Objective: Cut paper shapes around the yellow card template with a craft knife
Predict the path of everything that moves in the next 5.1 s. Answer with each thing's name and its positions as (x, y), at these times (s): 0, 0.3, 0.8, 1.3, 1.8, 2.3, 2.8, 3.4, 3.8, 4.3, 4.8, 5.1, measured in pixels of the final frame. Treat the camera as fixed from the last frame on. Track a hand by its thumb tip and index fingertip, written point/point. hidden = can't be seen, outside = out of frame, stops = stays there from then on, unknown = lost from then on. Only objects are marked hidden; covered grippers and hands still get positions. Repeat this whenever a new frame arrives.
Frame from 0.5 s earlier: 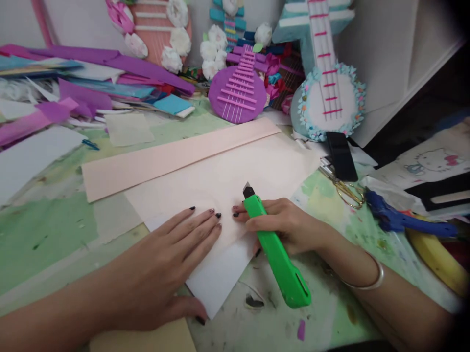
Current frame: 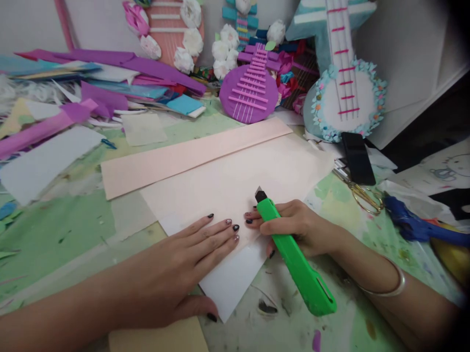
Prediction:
green craft knife: (292, 252) (293, 253) (284, 246) (284, 241) (275, 237) (276, 236) (265, 229) (267, 227) (252, 226) (254, 223) (257, 223) (273, 210)
small pale pink paper piece: (220, 242) (220, 242) (220, 242) (217, 236) (215, 236) (216, 237) (214, 239) (212, 239) (210, 237) (210, 236) (209, 236) (209, 243)
left hand: (218, 308)/(247, 241) (215, 304)/(245, 241) (216, 310)/(240, 231) (212, 302)/(239, 229) (210, 302)/(233, 222) (211, 300)/(234, 223) (209, 300)/(225, 211) (209, 300)/(227, 212) (207, 299)/(221, 212) (206, 294)/(217, 215) (207, 295)/(222, 225) (214, 308)/(227, 285)
right hand: (269, 254)/(260, 240) (268, 254)/(259, 239) (264, 250)/(254, 230) (263, 243)/(251, 227) (258, 238)/(247, 221) (259, 240)/(250, 224) (247, 232)/(242, 216) (249, 232)/(244, 216) (244, 228)/(231, 211) (245, 227)/(233, 211) (248, 229)/(236, 210) (257, 222)/(249, 193)

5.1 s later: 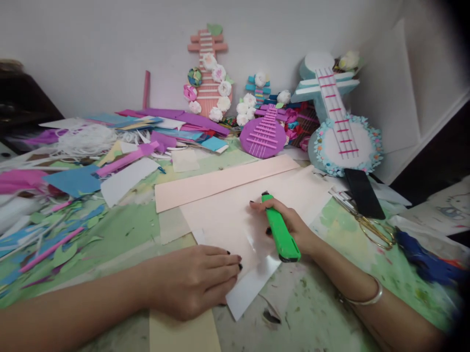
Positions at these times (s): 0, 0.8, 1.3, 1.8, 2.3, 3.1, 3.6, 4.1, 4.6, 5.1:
green craft knife: (279, 228) (280, 228) (275, 232) (280, 223) (301, 206) (298, 201) (303, 208) (272, 197) (266, 197) (259, 200)
small pale pink paper piece: (228, 248) (220, 206) (212, 195) (213, 196) (212, 197) (212, 198) (212, 199) (210, 202) stops
left hand: (230, 296)/(240, 286) (210, 186)/(207, 187) (196, 177)/(193, 174) (196, 180)/(193, 181) (195, 180)/(193, 177) unknown
right hand: (265, 237)/(260, 212) (266, 235)/(264, 213) (263, 238)/(259, 217) (291, 223)/(275, 196) (303, 210)/(295, 189) (298, 209)/(291, 195) (301, 192)/(295, 203) (282, 207)/(275, 199) (279, 201)/(271, 197) (271, 203)/(260, 198)

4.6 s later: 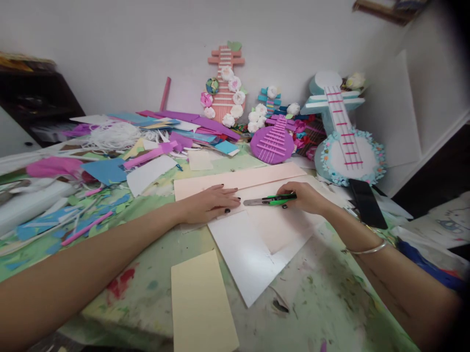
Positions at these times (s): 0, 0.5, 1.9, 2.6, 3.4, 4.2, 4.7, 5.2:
green craft knife: (275, 199) (268, 202) (265, 204) (271, 206) (263, 205) stops
left hand: (226, 208)/(244, 207) (226, 207)/(244, 205) (227, 202)/(242, 203) (225, 199)/(240, 198) (225, 199)/(238, 202) (220, 185)/(219, 179) (218, 184)/(222, 179) (227, 196)/(229, 199)
right hand: (288, 204)/(279, 200) (279, 205)/(269, 200) (278, 208)/(266, 204) (284, 210)/(272, 205) (273, 208)/(260, 202) stops

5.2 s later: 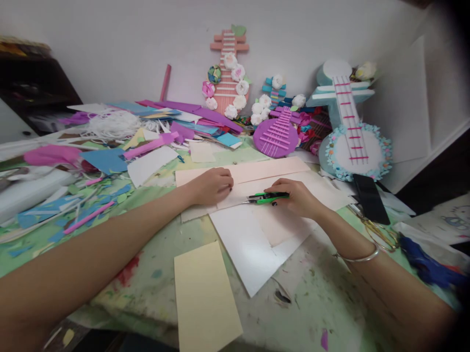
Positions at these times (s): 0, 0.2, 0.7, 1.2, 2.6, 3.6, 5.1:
left hand: (230, 188)/(231, 191) (233, 193)/(239, 190) stops

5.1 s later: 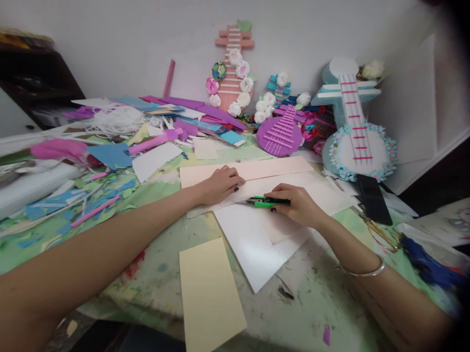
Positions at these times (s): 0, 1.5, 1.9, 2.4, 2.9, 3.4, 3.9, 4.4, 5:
green craft knife: (266, 202) (262, 202) (268, 204) (259, 202) (262, 203) (257, 203) (265, 205) (255, 204) (257, 204)
right hand: (275, 206)/(262, 198) (272, 203)/(257, 197) (278, 207)/(264, 200) (270, 206)/(255, 198) (272, 207)/(258, 199) (268, 206)/(253, 199) (274, 209)/(260, 201) (266, 208)/(252, 203) (268, 208)/(253, 203)

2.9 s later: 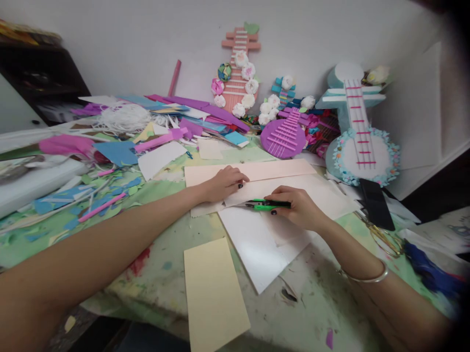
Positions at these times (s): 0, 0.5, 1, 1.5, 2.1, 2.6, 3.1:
green craft knife: (266, 204) (261, 204) (269, 207) (259, 205) (261, 206) (262, 207) (255, 207)
right hand: (275, 209)/(262, 201) (272, 208)/(257, 200) (277, 211)/(264, 203) (270, 209)/(256, 204) (272, 210)/(257, 204) (271, 211)/(258, 208) (265, 210)/(253, 205)

